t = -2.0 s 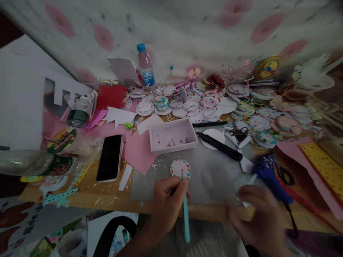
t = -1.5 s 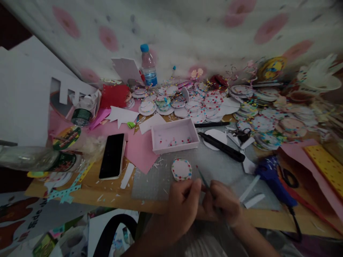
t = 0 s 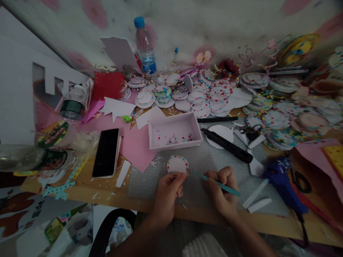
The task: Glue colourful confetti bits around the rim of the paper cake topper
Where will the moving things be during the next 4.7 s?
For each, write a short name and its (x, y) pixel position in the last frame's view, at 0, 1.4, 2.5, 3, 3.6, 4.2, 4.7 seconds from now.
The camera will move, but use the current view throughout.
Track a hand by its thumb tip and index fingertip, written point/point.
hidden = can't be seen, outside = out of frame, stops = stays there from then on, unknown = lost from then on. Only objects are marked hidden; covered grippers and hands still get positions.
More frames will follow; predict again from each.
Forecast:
teal tweezers: (219, 185) (217, 183) (213, 198) (208, 193) (207, 194) (207, 194) (234, 176)
round paper cake topper with confetti rim: (177, 166) (178, 166) (172, 170) stops
left hand: (187, 173)/(187, 180) (187, 174)/(187, 181) (178, 180)/(175, 184) (177, 180)/(175, 185) (178, 181)/(176, 184) (178, 182)/(176, 186) (176, 181)/(176, 183)
right hand: (212, 176)/(221, 185) (211, 176)/(221, 184) (201, 194)/(198, 190) (198, 193)/(194, 193) (198, 192)/(193, 194) (199, 193)/(192, 193) (215, 172)/(215, 168)

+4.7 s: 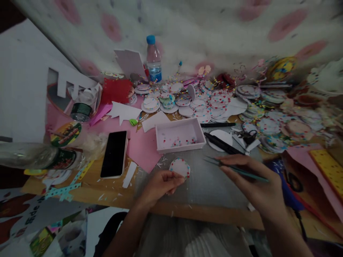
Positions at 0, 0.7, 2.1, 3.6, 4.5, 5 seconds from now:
teal tweezers: (238, 171) (210, 160) (197, 151) (215, 148) (232, 200) (230, 197)
pale pink confetti tray: (180, 136) (181, 141) (183, 143) (179, 140) stops
left hand: (185, 179)/(183, 182) (162, 160)/(166, 151) (160, 161)/(166, 157) (160, 159)/(164, 148) (191, 191)/(198, 194) (191, 191)/(197, 195)
right hand: (221, 168)/(221, 165) (200, 158)/(198, 155) (191, 151)/(192, 152) (208, 147)/(227, 148) (223, 194)/(247, 201) (221, 193)/(244, 201)

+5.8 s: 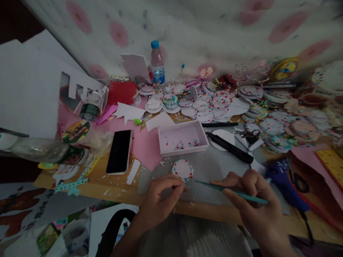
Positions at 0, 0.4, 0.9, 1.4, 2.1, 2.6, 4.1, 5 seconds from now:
teal tweezers: (232, 191) (237, 187) (236, 202) (197, 202) (187, 194) (191, 201) (194, 211) (182, 201)
left hand: (182, 186)/(188, 192) (172, 180)/(177, 179) (181, 178)/(185, 184) (191, 180)/(195, 200) (188, 185)/(193, 203) (194, 201)/(182, 220) (197, 203)/(193, 224) (189, 183)/(189, 205)
right hand: (224, 189)/(247, 197) (229, 182)/(251, 192) (222, 197)/(222, 195) (204, 226)/(204, 215) (191, 202)/(194, 220) (200, 186)/(198, 192) (201, 187)/(201, 195) (272, 181)/(286, 177)

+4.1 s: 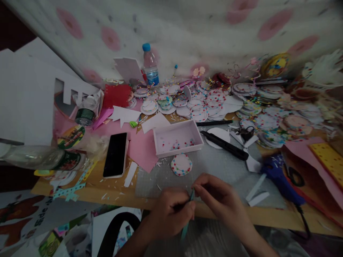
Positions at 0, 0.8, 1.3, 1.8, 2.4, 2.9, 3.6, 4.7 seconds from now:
blue hot glue gun: (278, 173) (278, 171) (268, 179) (249, 195) (232, 195) stops
teal tweezers: (188, 211) (177, 202) (175, 205) (171, 211) (172, 211) stops
left hand: (192, 202)/(189, 223) (184, 183)/(184, 205) (181, 184)/(181, 205) (180, 189)/(168, 210) (181, 194)/(167, 209) stops
right hand: (195, 187)/(195, 195) (269, 176)/(282, 172) unknown

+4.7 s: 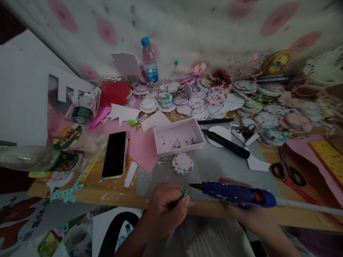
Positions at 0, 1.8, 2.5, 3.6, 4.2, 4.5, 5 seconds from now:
blue hot glue gun: (237, 195) (267, 165) stops
teal tweezers: (177, 211) (187, 208) (219, 189) (222, 177) stops
left hand: (186, 196)/(171, 210) (191, 181)/(190, 204) (207, 170)/(204, 189) (193, 164)/(193, 172) stops
right hand: (221, 197)/(225, 201) (251, 184)/(264, 177) (212, 184)/(217, 198) (213, 174)/(221, 175) (214, 173)/(223, 175) stops

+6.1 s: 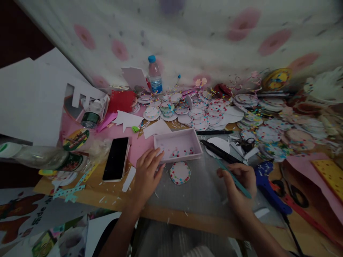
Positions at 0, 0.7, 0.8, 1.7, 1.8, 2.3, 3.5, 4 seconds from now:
teal tweezers: (236, 181) (191, 157) (191, 157) (217, 186) (217, 185) (225, 190) (227, 193) (229, 194)
left hand: (161, 164)/(165, 156) (160, 167)/(168, 163) (161, 167)/(168, 163) (177, 177)/(181, 173) (176, 176)/(179, 175) (174, 176)/(177, 179) (184, 186)/(189, 189) (184, 187)/(190, 189)
right hand: (224, 171)/(230, 169) (185, 156)/(186, 158) (184, 155)/(185, 158) (199, 183)/(208, 187) (200, 183)/(211, 187) (214, 189)/(226, 190) (213, 192)/(227, 194) (215, 192)/(229, 194)

